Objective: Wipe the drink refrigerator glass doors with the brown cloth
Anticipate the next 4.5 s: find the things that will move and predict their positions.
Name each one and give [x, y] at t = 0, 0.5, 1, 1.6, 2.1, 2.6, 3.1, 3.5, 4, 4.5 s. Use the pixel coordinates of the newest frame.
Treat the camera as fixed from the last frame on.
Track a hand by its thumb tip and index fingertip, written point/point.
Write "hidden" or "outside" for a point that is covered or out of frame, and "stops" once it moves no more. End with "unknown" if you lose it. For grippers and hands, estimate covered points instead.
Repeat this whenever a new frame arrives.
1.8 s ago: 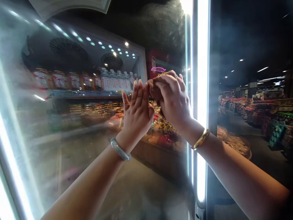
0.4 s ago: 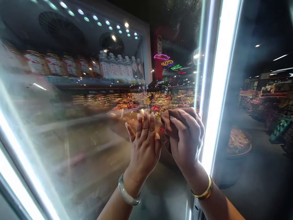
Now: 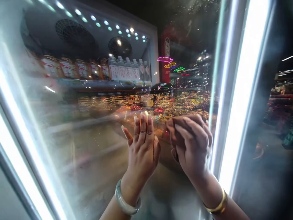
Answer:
brown cloth: [182, 134] [164, 129] [167, 119] [165, 128] [153, 122] [134, 119] [120, 119] [107, 113] [94, 113] [82, 113]
left hand: [153, 139]/[150, 119] [144, 136]/[139, 118] [159, 131]/[157, 114] [148, 129]/[144, 112] [136, 127]/[131, 110] [121, 124]/[112, 107] [112, 123]/[103, 105] [103, 121]/[91, 102] [91, 124]/[78, 104] [78, 126]/[62, 107]
right hand: [175, 136]/[174, 127] [162, 136]/[157, 127] [168, 125]/[165, 115] [164, 130]/[160, 120] [152, 125]/[144, 115] [139, 122]/[128, 111] [122, 122]/[111, 111] [107, 117]/[96, 109] [92, 116]/[79, 110] [84, 113]/[70, 109]

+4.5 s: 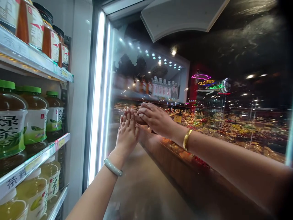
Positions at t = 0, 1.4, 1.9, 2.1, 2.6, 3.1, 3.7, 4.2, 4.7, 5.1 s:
brown cloth: [143, 116] [127, 116] [137, 131] [150, 141] [163, 148] [177, 158] [206, 172] [230, 179] [257, 188] [274, 213]
left hand: [137, 125]/[133, 110] [124, 123]/[121, 109] [132, 138]/[129, 123] [138, 143]/[136, 128] [151, 154]/[151, 138] [167, 164]/[166, 146] [183, 173]/[187, 154] [199, 176]/[202, 156] [217, 188]/[220, 165] [237, 212]/[244, 187]
right hand: [145, 116]/[137, 111] [125, 117]/[121, 112] [135, 135]/[130, 125] [149, 145]/[144, 134] [164, 155]/[159, 143] [178, 165]/[171, 152] [207, 178]/[202, 163] [227, 184]/[226, 169] [253, 195]/[249, 176] [269, 219]/[271, 200]

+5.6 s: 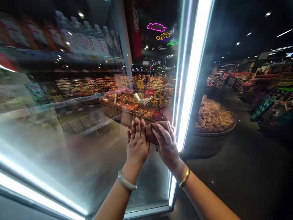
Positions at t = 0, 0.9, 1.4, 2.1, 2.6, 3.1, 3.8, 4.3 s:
brown cloth: [157, 132] [163, 133] [153, 141] [131, 136] [122, 139] [106, 144] [96, 151] [83, 153]
left hand: [146, 135]/[142, 122] [148, 139]/[146, 128] [140, 141]/[138, 131] [125, 145]/[120, 136] [116, 147]/[108, 138] [105, 151]/[96, 143] [83, 156]/[69, 149] [71, 160]/[55, 152]
right hand: [160, 136]/[155, 128] [160, 136]/[159, 131] [151, 142]/[148, 137] [132, 140]/[127, 135] [122, 142]/[117, 137] [107, 148]/[101, 144] [97, 154]/[88, 150] [83, 156]/[75, 152]

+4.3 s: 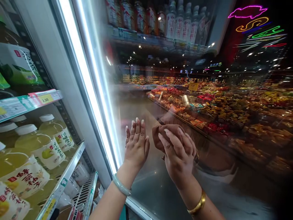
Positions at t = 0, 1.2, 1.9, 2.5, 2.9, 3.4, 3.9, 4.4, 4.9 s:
brown cloth: [167, 137] [141, 98] [147, 143] [163, 154] [167, 157] [177, 165] [197, 172] [215, 182] [282, 149]
left hand: [146, 137]/[144, 123] [133, 129]/[129, 115] [139, 142]/[136, 130] [154, 155]/[151, 143] [159, 158]/[157, 147] [169, 168]/[167, 155] [188, 176]/[187, 163] [201, 178]/[206, 168] [244, 145]/[266, 121]
right hand: [165, 141]/[160, 132] [136, 106]/[134, 95] [146, 150]/[140, 143] [161, 158]/[155, 152] [166, 162]/[158, 155] [175, 172]/[168, 167] [196, 182]/[188, 174] [215, 189]/[209, 182] [261, 155]/[288, 143]

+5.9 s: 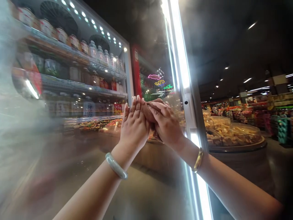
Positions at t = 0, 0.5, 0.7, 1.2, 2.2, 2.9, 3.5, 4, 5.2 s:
brown cloth: [153, 111] [163, 103] [163, 105] [154, 118] [155, 146] [146, 140] [113, 134] [98, 132] [69, 146]
left hand: [147, 116]/[142, 100] [157, 112]/[154, 95] [159, 111]/[156, 93] [146, 132]/[143, 113] [147, 151]/[143, 133] [132, 155]/[127, 137] [107, 154]/[102, 133] [89, 153]/[84, 132] [56, 151]/[54, 129]
right hand: [155, 114]/[146, 103] [165, 110]/[159, 96] [164, 109]/[158, 98] [159, 123]/[150, 113] [158, 155]/[148, 145] [149, 144]/[140, 132] [117, 140]/[107, 128] [99, 138]/[90, 128] [66, 150]/[51, 143]

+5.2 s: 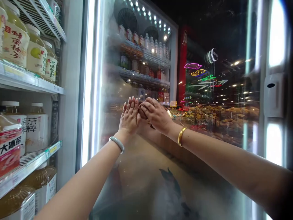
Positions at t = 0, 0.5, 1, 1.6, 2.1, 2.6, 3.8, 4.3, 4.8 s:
brown cloth: [146, 111] [136, 101] [127, 90] [124, 108] [124, 121] [134, 127] [176, 138] [186, 136] [205, 141]
left hand: [139, 113]/[138, 100] [128, 112]/[126, 99] [119, 110]/[117, 96] [118, 122]/[117, 109] [117, 132]/[115, 119] [126, 138]/[125, 124] [165, 141]/[165, 126] [175, 143]/[175, 127] [193, 147]/[193, 130]
right hand: [146, 113]/[138, 107] [138, 103]/[131, 96] [125, 92]/[119, 88] [121, 109]/[117, 103] [123, 125]/[118, 119] [134, 130]/[129, 121] [174, 147]/[170, 133] [185, 146]/[183, 131] [205, 151]/[207, 138]

